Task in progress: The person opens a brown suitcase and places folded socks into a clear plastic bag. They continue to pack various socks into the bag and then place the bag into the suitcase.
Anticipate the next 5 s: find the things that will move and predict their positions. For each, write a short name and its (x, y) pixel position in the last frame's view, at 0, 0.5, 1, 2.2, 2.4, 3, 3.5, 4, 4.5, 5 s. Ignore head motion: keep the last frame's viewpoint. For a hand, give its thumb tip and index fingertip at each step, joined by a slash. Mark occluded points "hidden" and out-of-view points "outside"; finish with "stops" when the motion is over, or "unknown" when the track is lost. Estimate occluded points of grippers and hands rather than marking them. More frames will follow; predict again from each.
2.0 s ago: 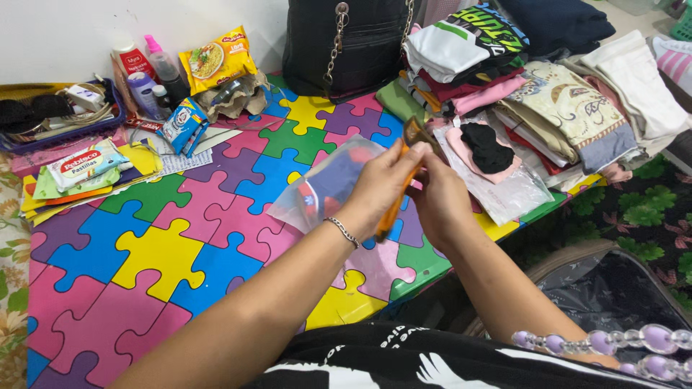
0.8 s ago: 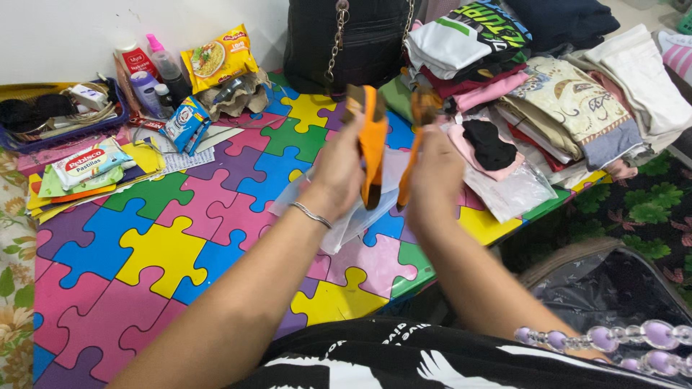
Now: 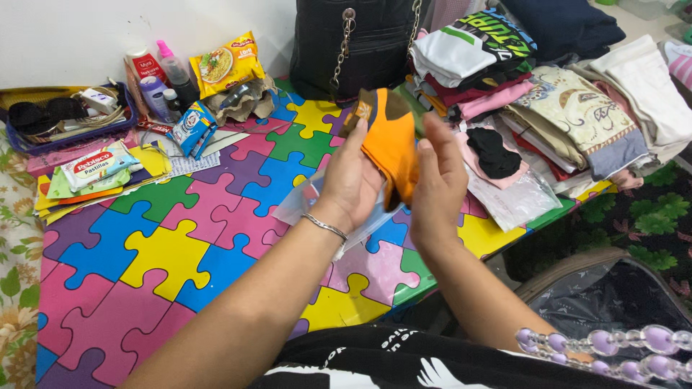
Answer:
pair of orange and brown socks: (389, 143) (341, 141) (405, 186) (433, 215) (382, 199) (350, 196) (322, 190) (343, 170) (357, 160) (342, 165)
translucent plastic zip bag: (335, 205) (357, 199) (322, 194) (349, 177) (345, 173) (350, 189) (351, 186) (351, 169) (366, 172) (356, 176)
left hand: (362, 121)/(387, 113) (301, 110)/(325, 100) (395, 163)/(396, 153) (336, 190)/(334, 188) (329, 182)/(330, 174) (310, 168)/(310, 162) (312, 168)/(316, 167) (313, 149)/(318, 151) (333, 171)/(340, 172) (363, 195)/(364, 188)
right hand: (414, 144)/(411, 120) (388, 186)/(383, 181) (429, 169)/(409, 161) (425, 194)/(414, 199) (379, 181)/(369, 187) (323, 181)/(319, 181) (312, 181)/(324, 177) (343, 186)/(333, 176) (348, 194)/(334, 175) (427, 184)/(414, 179)

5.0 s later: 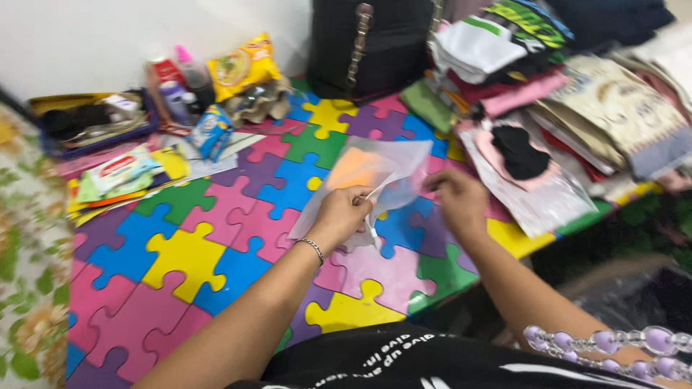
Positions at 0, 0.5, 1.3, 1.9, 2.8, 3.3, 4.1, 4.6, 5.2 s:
translucent plastic zip bag: (365, 184) (381, 187) (374, 166) (338, 194) (359, 214) (355, 207) stops
left hand: (374, 203)/(376, 195) (390, 222)/(385, 204) (358, 203)/(358, 191) (321, 137)/(317, 143) (353, 200)/(347, 176) (356, 205)/(341, 187) (360, 214)/(356, 189) (365, 232)/(354, 194) (354, 208)/(345, 192)
right hand: (444, 191)/(430, 185) (526, 186)/(536, 172) (383, 210)/(385, 179) (346, 149)/(348, 142) (363, 210)/(363, 188) (356, 208)/(349, 190) (376, 209)/(367, 191) (384, 210)/(372, 192) (360, 210)/(354, 191)

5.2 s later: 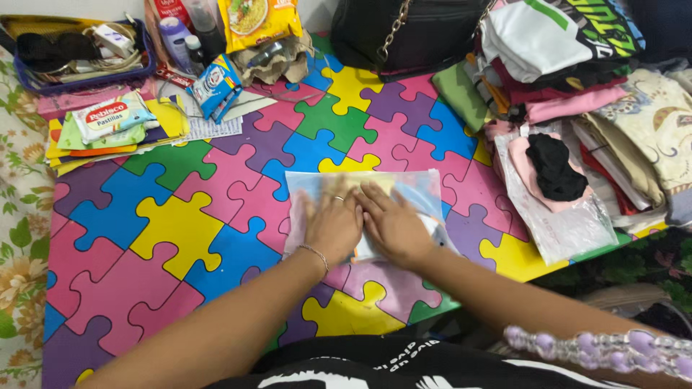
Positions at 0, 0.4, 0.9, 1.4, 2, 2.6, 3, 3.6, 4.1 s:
translucent plastic zip bag: (365, 216) (369, 222) (369, 221) (374, 231) (372, 251) (374, 268) (368, 263) (366, 267) (365, 276)
left hand: (363, 211)/(355, 188) (360, 218)/(351, 192) (344, 210)/(337, 185) (370, 273)/(365, 215) (368, 279)/(373, 214) (366, 255)/(360, 228) (367, 256)/(367, 223) (382, 281)/(374, 227) (388, 305)/(377, 240)
right hand: (371, 217)/(365, 192) (376, 215)/(370, 194) (403, 205)/(396, 176) (385, 212)/(383, 198) (393, 264)/(384, 238) (367, 259)/(362, 232) (378, 257)/(372, 226) (383, 262)/(381, 232) (392, 277)/(389, 238)

